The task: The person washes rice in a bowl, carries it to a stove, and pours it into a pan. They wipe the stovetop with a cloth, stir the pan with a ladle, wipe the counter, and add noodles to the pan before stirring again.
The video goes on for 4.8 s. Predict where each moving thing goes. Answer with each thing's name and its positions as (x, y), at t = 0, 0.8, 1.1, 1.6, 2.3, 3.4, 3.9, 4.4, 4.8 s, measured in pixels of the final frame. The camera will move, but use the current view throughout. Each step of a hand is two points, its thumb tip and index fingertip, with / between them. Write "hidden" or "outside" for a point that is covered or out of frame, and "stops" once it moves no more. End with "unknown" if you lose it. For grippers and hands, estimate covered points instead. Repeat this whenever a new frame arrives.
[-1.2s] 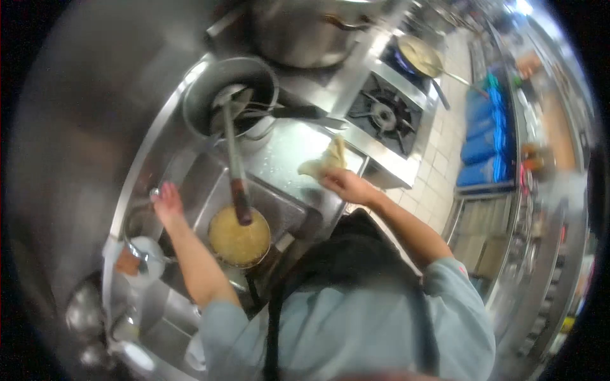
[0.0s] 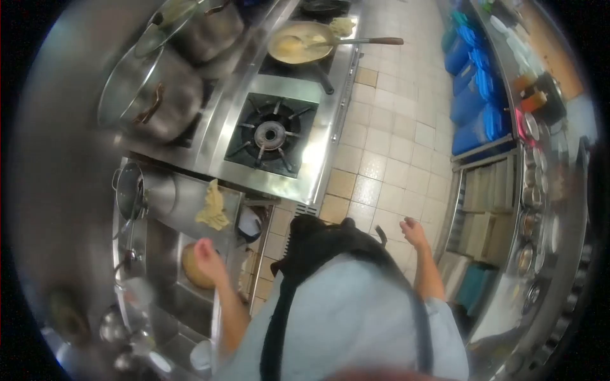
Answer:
yellow cloth: (342, 27) (342, 27) (342, 27) (342, 27) (333, 33) (324, 97) (299, 159) (332, 17) (327, 25)
left hand: (204, 244)/(200, 239) (322, 43)/(332, 35) (374, 17)/(376, 16) (380, 17)/(376, 17) (356, 17)/(344, 16) (345, 80)/(334, 80) (320, 114)/(314, 126) outside (387, 15)/(379, 17)
right hand: (401, 223)/(405, 220) (453, 154)/(453, 155) (444, 170)/(443, 172) (468, 111)/(466, 113) (452, 77)/(451, 78) (437, 58)/(435, 59) (443, 68)/(440, 67) (435, 64)/(432, 64) (418, 55)/(415, 57)

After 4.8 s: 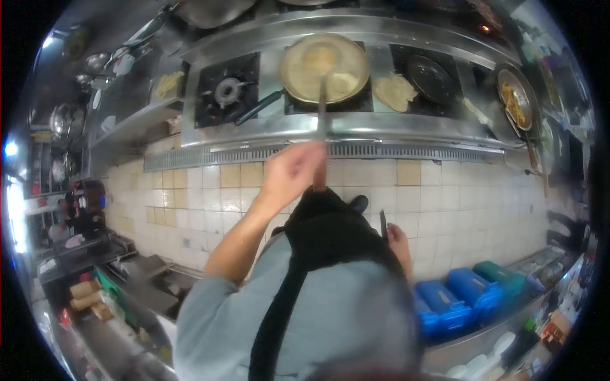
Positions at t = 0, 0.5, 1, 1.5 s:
long metal ladle with wooden handle: (322, 114) (321, 111) (323, 99) (333, 112)
left hand: (317, 154)/(317, 143) (245, 206)/(245, 205) (221, 187)/(222, 189) (228, 198)/(229, 199)
right hand: (388, 230)/(388, 225) (339, 137)/(321, 141) (310, 132)/(321, 125) (323, 141)/(330, 137)

